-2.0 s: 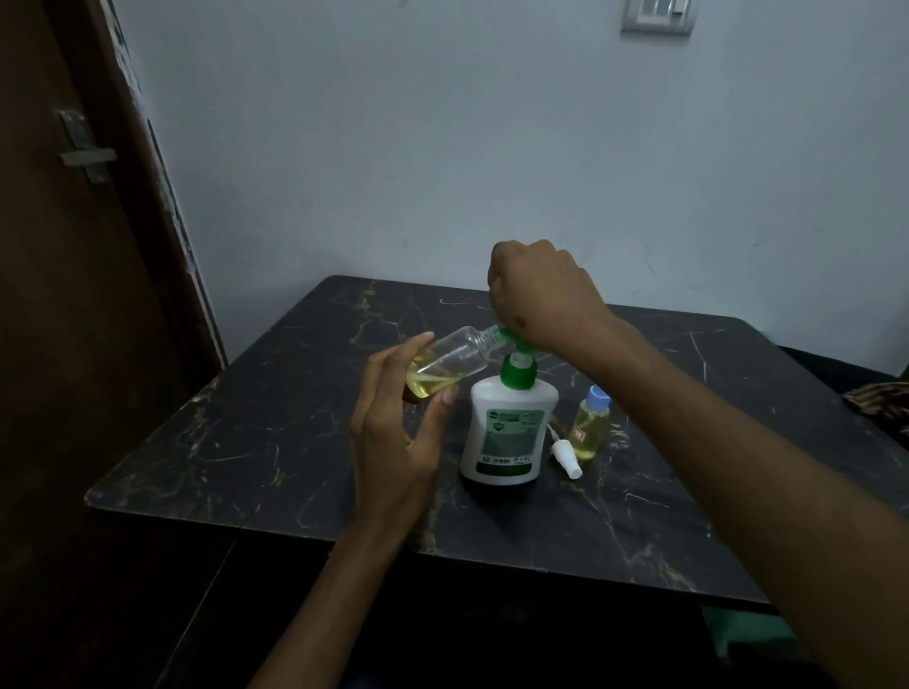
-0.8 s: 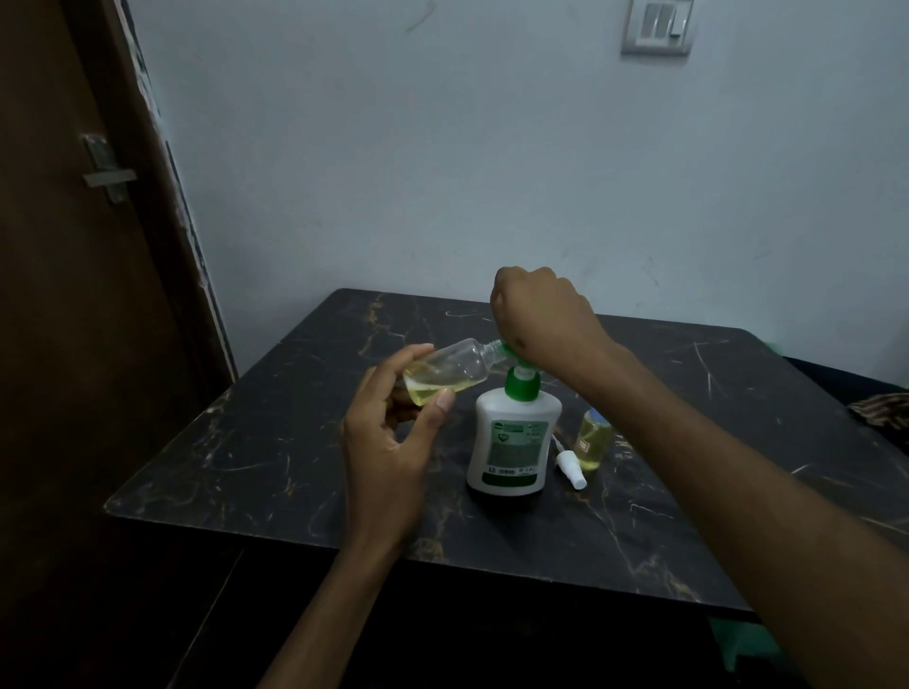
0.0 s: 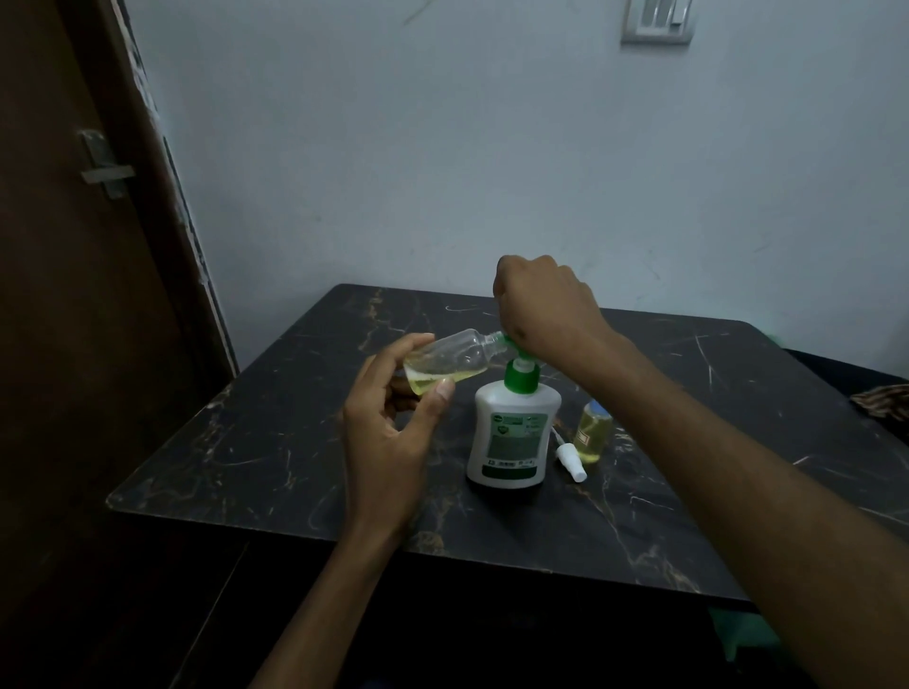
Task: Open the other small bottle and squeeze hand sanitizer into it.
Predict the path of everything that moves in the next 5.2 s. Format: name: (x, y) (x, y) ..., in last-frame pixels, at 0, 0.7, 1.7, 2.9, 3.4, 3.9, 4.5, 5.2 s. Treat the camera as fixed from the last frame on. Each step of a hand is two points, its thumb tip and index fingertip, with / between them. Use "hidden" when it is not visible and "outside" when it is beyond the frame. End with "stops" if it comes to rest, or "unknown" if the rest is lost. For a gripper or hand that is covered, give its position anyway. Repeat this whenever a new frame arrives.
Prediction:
right hand: (509, 303)/(508, 288) (508, 283)/(511, 280) (512, 300)/(510, 288) (509, 293)/(510, 284) (514, 298)/(511, 287) (514, 303)/(511, 283) (512, 289)/(513, 282) (511, 299)/(509, 292)

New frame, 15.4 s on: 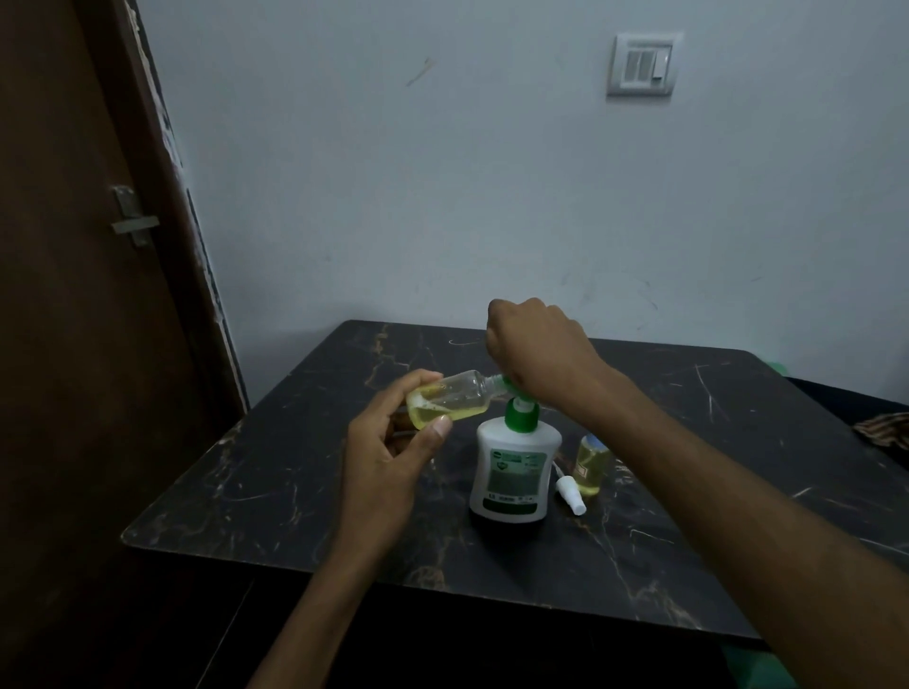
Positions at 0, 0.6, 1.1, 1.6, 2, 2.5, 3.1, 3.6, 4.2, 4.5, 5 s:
right hand: (498, 329)/(506, 330) (495, 324)/(505, 326) (500, 326)/(508, 327) (502, 330)/(506, 329) (501, 328)/(505, 328) (496, 325)/(506, 328) (504, 333)/(507, 335) (504, 338)/(508, 338) (507, 347)/(512, 341) (501, 334)/(511, 334) (503, 330)/(513, 332)

